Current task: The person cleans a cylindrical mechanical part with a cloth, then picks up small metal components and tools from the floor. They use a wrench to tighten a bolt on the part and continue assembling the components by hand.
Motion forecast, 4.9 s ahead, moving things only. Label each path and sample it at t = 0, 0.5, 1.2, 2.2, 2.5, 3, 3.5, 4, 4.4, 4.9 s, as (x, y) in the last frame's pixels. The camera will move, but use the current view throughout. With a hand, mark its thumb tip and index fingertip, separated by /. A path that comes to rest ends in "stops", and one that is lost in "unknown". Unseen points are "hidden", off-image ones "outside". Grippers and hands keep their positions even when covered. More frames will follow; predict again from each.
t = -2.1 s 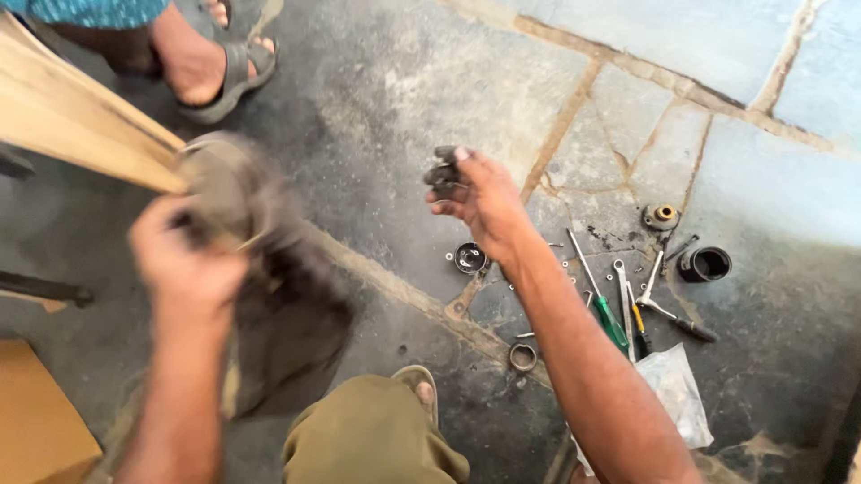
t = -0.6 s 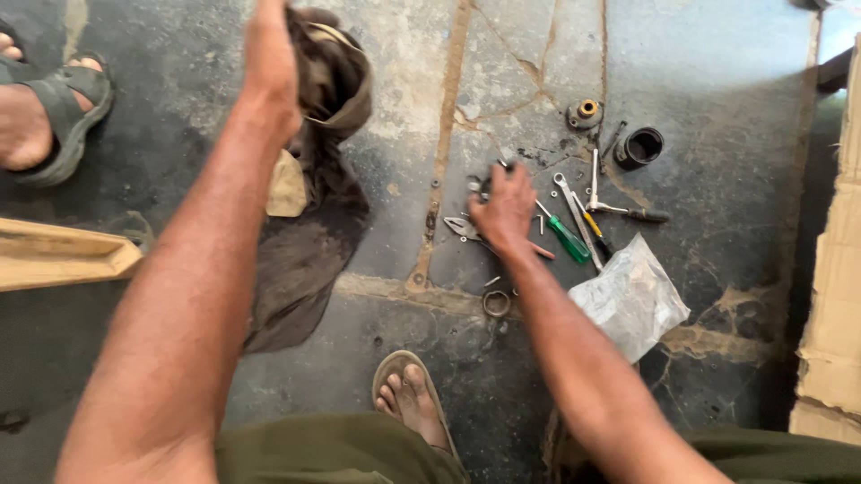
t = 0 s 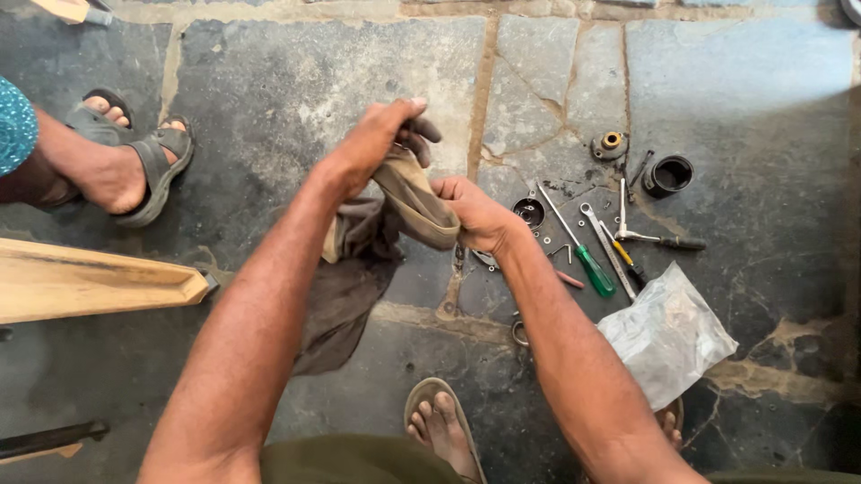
brown cloth rag: (370, 249) (386, 237) (400, 247) (423, 231) (429, 241) (430, 232) (430, 218) (432, 225) (444, 231) (443, 230)
left hand: (418, 102)/(433, 137) (435, 75)/(459, 95) (455, 174)/(466, 167) (463, 85)/(457, 75) (467, 90)/(446, 106) (470, 93)/(465, 103) (457, 79)/(468, 85) (464, 69)/(465, 97) (511, 114)/(507, 107) (481, 84)/(481, 89)
right hand: (416, 194)/(407, 189) (451, 152)/(452, 130) (521, 109)/(498, 115) (457, 136)/(457, 122) (482, 118)/(469, 112) (485, 117)/(482, 115) (484, 111)/(477, 103) (483, 106)/(478, 97) (543, 78)/(519, 106) (491, 97)/(500, 81)

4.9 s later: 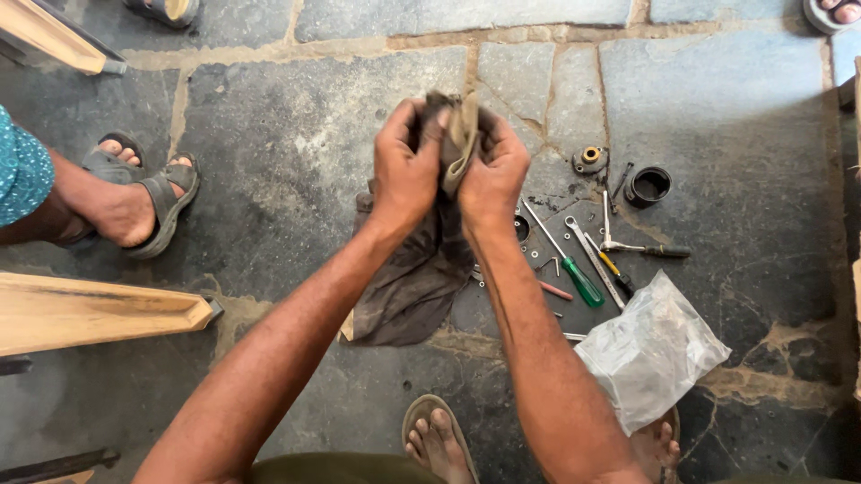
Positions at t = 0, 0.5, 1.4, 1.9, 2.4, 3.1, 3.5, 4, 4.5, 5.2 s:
left hand: (444, 113)/(446, 117) (446, 128)/(450, 115) (462, 141)/(453, 136) (436, 141)/(434, 116) (455, 125)/(457, 107) (462, 118)/(466, 90) (454, 129)/(453, 110) (461, 123)/(457, 99) (430, 92)/(427, 79) (464, 100)/(459, 102)
right hand: (457, 124)/(465, 108) (475, 115)/(477, 103) (483, 120)/(466, 134) (459, 125)/(444, 112) (491, 107)/(478, 90) (481, 134)/(482, 110) (480, 140)/(473, 123) (477, 114)/(477, 104) (458, 107)/(461, 83) (487, 123)/(483, 115)

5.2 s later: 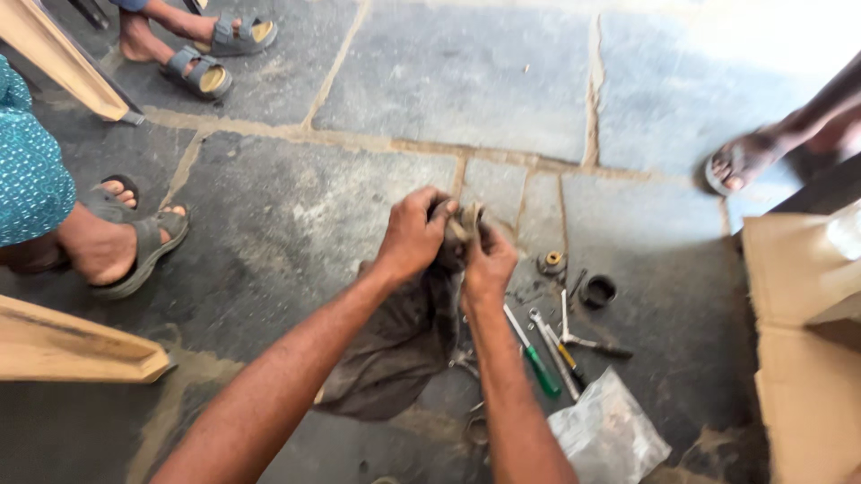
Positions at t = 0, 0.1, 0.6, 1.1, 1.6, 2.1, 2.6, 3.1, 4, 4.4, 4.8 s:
brown cloth rag: (401, 329) (409, 328) (430, 328) (419, 325) (419, 330) (413, 333) (416, 331) (418, 324) (418, 311) stops
yellow ring-shaped mechanical part: hidden hidden hidden hidden (513, 201) (505, 208) (497, 195) (500, 184) (480, 178) (448, 156) (452, 167)
left hand: (451, 202)/(447, 202) (458, 191)/(452, 199) (527, 204)/(521, 182) (509, 195)/(511, 170) (516, 201)/(503, 202) (507, 213)/(497, 209) (494, 204)/(487, 198) (498, 189)/(488, 171) (475, 185)/(485, 162) (415, 140)/(452, 134) (452, 162)/(471, 160)
right hand: (467, 222)/(464, 215) (480, 218)/(472, 214) (536, 205)/(539, 196) (518, 204)/(528, 186) (533, 203)/(530, 196) (536, 197)/(523, 200) (514, 211)/(508, 204) (511, 211)/(512, 197) (495, 211)/(500, 191) (538, 205)/(531, 186) (463, 193)/(479, 173)

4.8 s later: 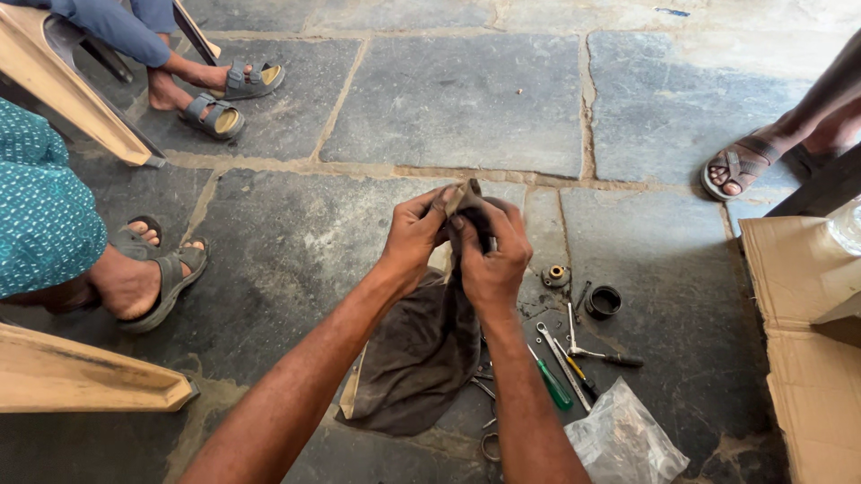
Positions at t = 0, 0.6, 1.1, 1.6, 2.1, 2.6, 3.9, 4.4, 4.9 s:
brown cloth rag: (420, 336) (427, 339) (430, 349) (418, 351) (426, 354) (419, 354) (426, 355) (365, 284) (380, 347)
left hand: (448, 194)/(466, 191) (445, 185)/(458, 201) (464, 209)/(460, 216) (451, 190)/(480, 199) (460, 198)/(484, 214) (451, 182)/(474, 198) (447, 184)/(486, 194) (309, 186)/(342, 198) (367, 344)/(336, 357)
right hand: (459, 222)/(472, 203) (461, 223)/(467, 206) (483, 221)/(482, 206) (459, 232)/(462, 214) (480, 220)/(485, 206) (460, 226)/(470, 221) (490, 210)/(476, 202) (378, 219)/(338, 212) (354, 299)/(348, 320)

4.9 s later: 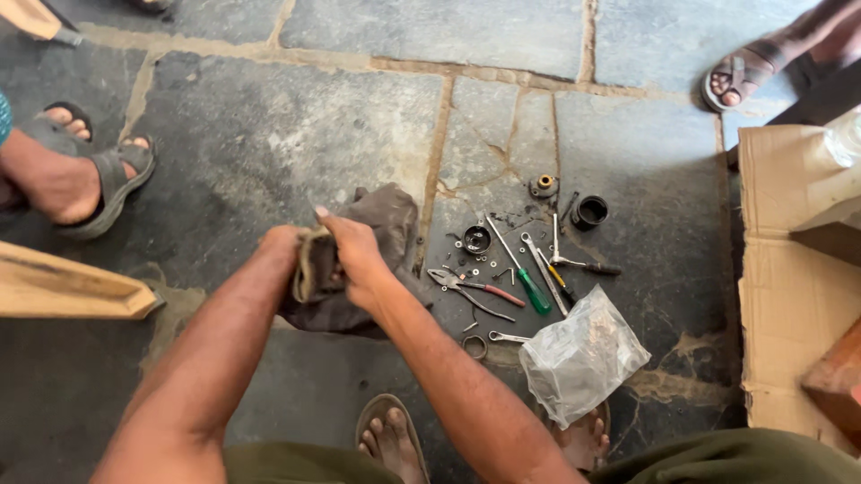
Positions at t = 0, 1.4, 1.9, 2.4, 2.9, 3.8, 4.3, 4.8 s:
brown cloth rag: (352, 258) (355, 282) stops
yellow ring-shaped mechanical part: hidden (442, 266) (467, 275) (501, 273) (493, 280) (500, 302) stops
small silver bolt: hidden hidden hidden (538, 272) (542, 255) (509, 272) (491, 281) (491, 281)
left hand: (338, 257)/(305, 270) (430, 245)/(448, 246) (468, 269)/(475, 258) (502, 283)/(505, 256) (499, 297)/(494, 264) (434, 290)/(434, 280) (430, 302)/(428, 294) (436, 280)/(438, 273)
right hand: (322, 206)/(316, 230) (514, 291)/(509, 280) (509, 295)/(515, 289) (545, 269)/(541, 258) (547, 268)/(536, 270) (495, 298)/(500, 290) (498, 300)/(501, 289) (505, 298)/(507, 291)

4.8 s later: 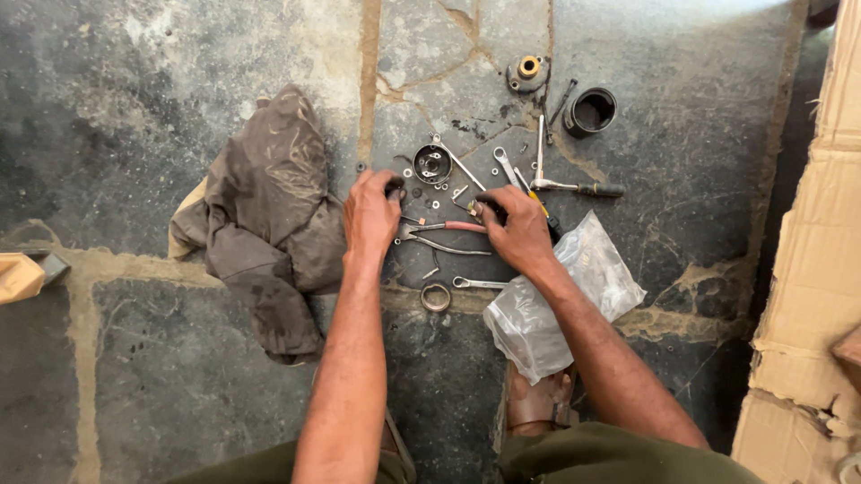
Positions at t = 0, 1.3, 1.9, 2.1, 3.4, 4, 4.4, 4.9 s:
brown cloth rag: (266, 219) (266, 219) (266, 219) (266, 219) (266, 219) (277, 205) (274, 217) (332, 189)
tiny dark metal component: (400, 194) (511, 199) (517, 205) (519, 205) hidden hidden hidden hidden
left hand: (397, 189)/(398, 179) (495, 204)/(506, 151) (499, 209)/(517, 158) (498, 209)/(522, 155) (397, 205)/(387, 185) (315, 198)/(276, 182) (205, 215)/(172, 234) (367, 233)/(358, 188)
right hand: (480, 208)/(482, 198) (528, 209)/(527, 190) (531, 206)/(516, 192) (536, 202)/(516, 192) (533, 162)/(518, 179) (449, 212)/(464, 200) (430, 228)/(439, 214) (434, 190)/(418, 179)

